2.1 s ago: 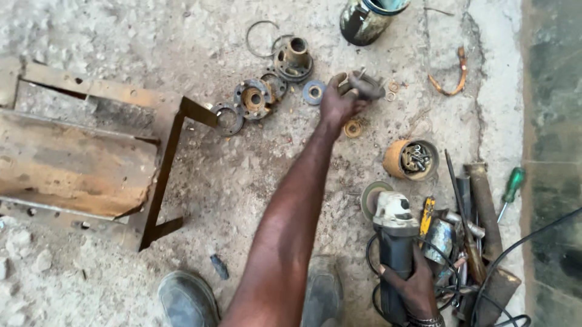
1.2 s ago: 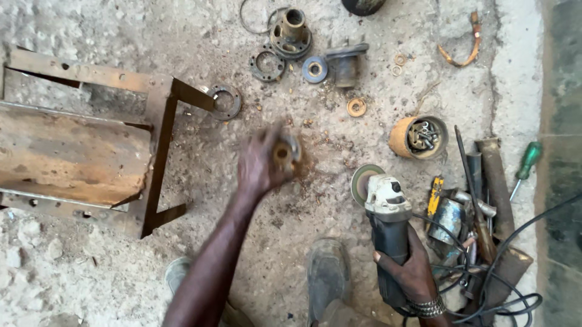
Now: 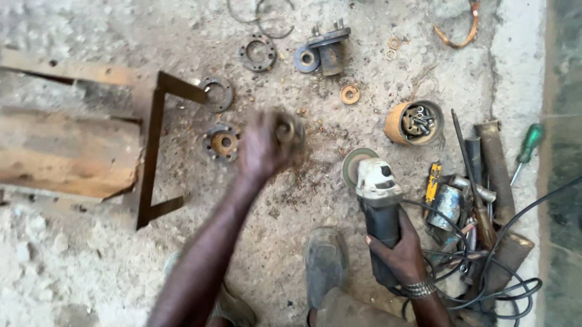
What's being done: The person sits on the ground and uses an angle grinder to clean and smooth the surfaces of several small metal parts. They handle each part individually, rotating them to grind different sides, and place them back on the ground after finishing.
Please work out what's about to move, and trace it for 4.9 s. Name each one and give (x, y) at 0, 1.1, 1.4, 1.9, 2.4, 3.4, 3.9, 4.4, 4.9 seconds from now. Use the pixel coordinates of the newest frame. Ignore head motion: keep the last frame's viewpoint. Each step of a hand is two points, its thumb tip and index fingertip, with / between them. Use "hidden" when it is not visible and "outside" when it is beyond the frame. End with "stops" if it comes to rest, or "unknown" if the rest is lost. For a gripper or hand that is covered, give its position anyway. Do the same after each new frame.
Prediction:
angle grinder: (381, 209) (320, 176) (329, 212) (324, 179) (332, 201) (347, 209) (332, 181) (339, 198) (322, 172)
tubular hub with perforated flange: (286, 134) (275, 179) (276, 176) (280, 178) (278, 177) (289, 175) (288, 176) stops
left hand: (296, 121)/(283, 114) (281, 184)/(275, 162) (284, 185)/(275, 163) (282, 183)/(276, 164) (281, 183)/(277, 164) (290, 184)/(283, 162) (293, 186)/(285, 165) stops
right hand: (367, 239)/(384, 206) (327, 209)/(338, 159) (334, 244)/(344, 194) (332, 212)/(341, 160) (339, 236)/(346, 185) (342, 244)/(362, 198) (333, 213)/(346, 166) (342, 232)/(353, 182) (334, 207)/(342, 154)

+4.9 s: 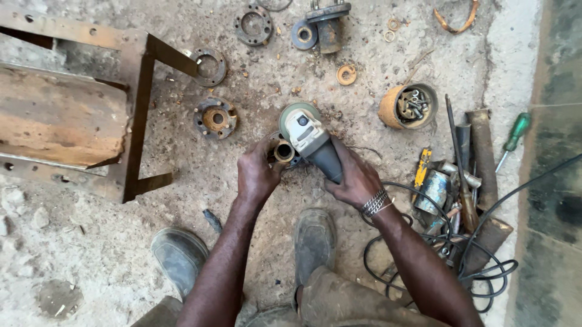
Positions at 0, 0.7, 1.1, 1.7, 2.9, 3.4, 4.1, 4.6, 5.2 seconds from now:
angle grinder: (317, 149) (354, 189) (344, 187) (329, 155) (339, 190) (362, 187) (339, 167) (344, 176) (341, 167)
tubular hub with perforated flange: (284, 151) (288, 151) (295, 152) (294, 153) (293, 152) (296, 155) stops
left hand: (283, 162)/(276, 143) (293, 160)/(283, 141) (293, 170)/(289, 144) (290, 164)/(287, 145) (288, 165)/(285, 146) (297, 164)/(294, 143) (302, 168)/(291, 150) (299, 166)/(290, 150) (298, 174)/(289, 153)
right hand: (328, 184)/(338, 131) (352, 226)/(370, 178) (343, 223)/(364, 178) (333, 185)/(343, 138) (345, 223)/(353, 177) (356, 221)/(375, 180) (342, 202)/(358, 152) (349, 208)/(359, 159) (340, 204)/(360, 157)

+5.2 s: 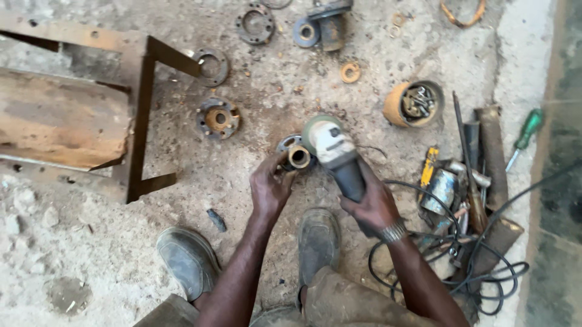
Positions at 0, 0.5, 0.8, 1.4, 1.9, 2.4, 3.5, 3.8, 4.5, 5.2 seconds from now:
angle grinder: (342, 163) (334, 184) (336, 175) (334, 194) (332, 191) (351, 179) (525, 254) outside (328, 192) (311, 191)
tubular hub with perforated flange: (296, 154) (290, 158) (290, 158) (288, 156) (290, 155) (294, 156) (307, 284) (307, 284) (243, 185) (252, 166)
left hand: (299, 171)/(289, 150) (324, 255)/(325, 233) (321, 240)/(322, 227) (293, 170)/(272, 155) (293, 169)/(272, 155) (293, 171)/(271, 154) (172, 239)/(194, 188) (273, 226)/(295, 183) (263, 176)/(245, 156) (261, 174)/(256, 148)
right hand: (341, 201)/(361, 154) (335, 223)/(357, 168) (333, 220)/(354, 163) (333, 232)/(350, 176) (333, 227)/(350, 174) (340, 217)/(366, 170) (470, 297)/(533, 247) outside (313, 228)/(343, 187) (303, 226)/(333, 184)

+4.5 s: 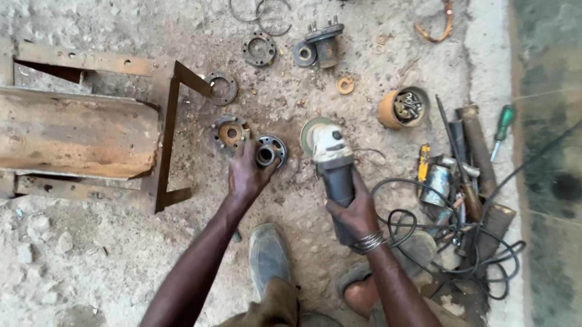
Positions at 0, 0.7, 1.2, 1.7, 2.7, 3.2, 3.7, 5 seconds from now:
angle grinder: (336, 168) (320, 172) (311, 149) (321, 170) (319, 154) (334, 183) (333, 172) (331, 173)
tubular hub with perforated flange: (268, 153) (272, 141) (265, 144) (265, 145) (263, 143) (276, 142) (287, 140) (275, 146)
left hand: (277, 162)/(261, 143) (274, 162)/(269, 138) (271, 162)/(267, 138) (272, 162)/(267, 139) (271, 162)/(267, 139) (277, 158)/(278, 134) (285, 158)/(286, 136) (280, 161)/(280, 140)
right hand: (326, 200)/(347, 163) (315, 204)/(338, 165) (316, 179)/(327, 134) (325, 201)/(337, 155) (329, 184)/(332, 135) (334, 216)/(350, 174) (332, 204)/(350, 161) (341, 205)/(347, 156)

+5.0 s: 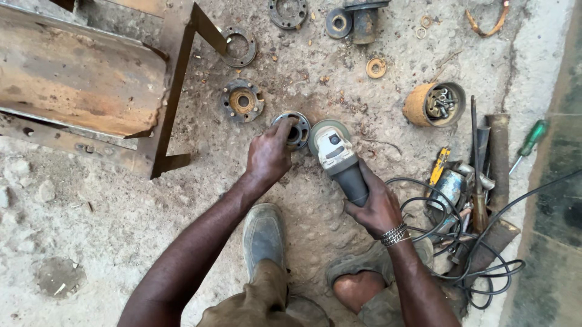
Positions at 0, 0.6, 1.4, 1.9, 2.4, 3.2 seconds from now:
angle grinder: (342, 167) (331, 114) (345, 167) (343, 170) (343, 159) (344, 167)
right hand: (345, 202)/(363, 153) (343, 150)/(349, 96) (340, 202)/(366, 159) (337, 206)/(363, 162) (339, 193)/(361, 148) (348, 203)/(364, 153)

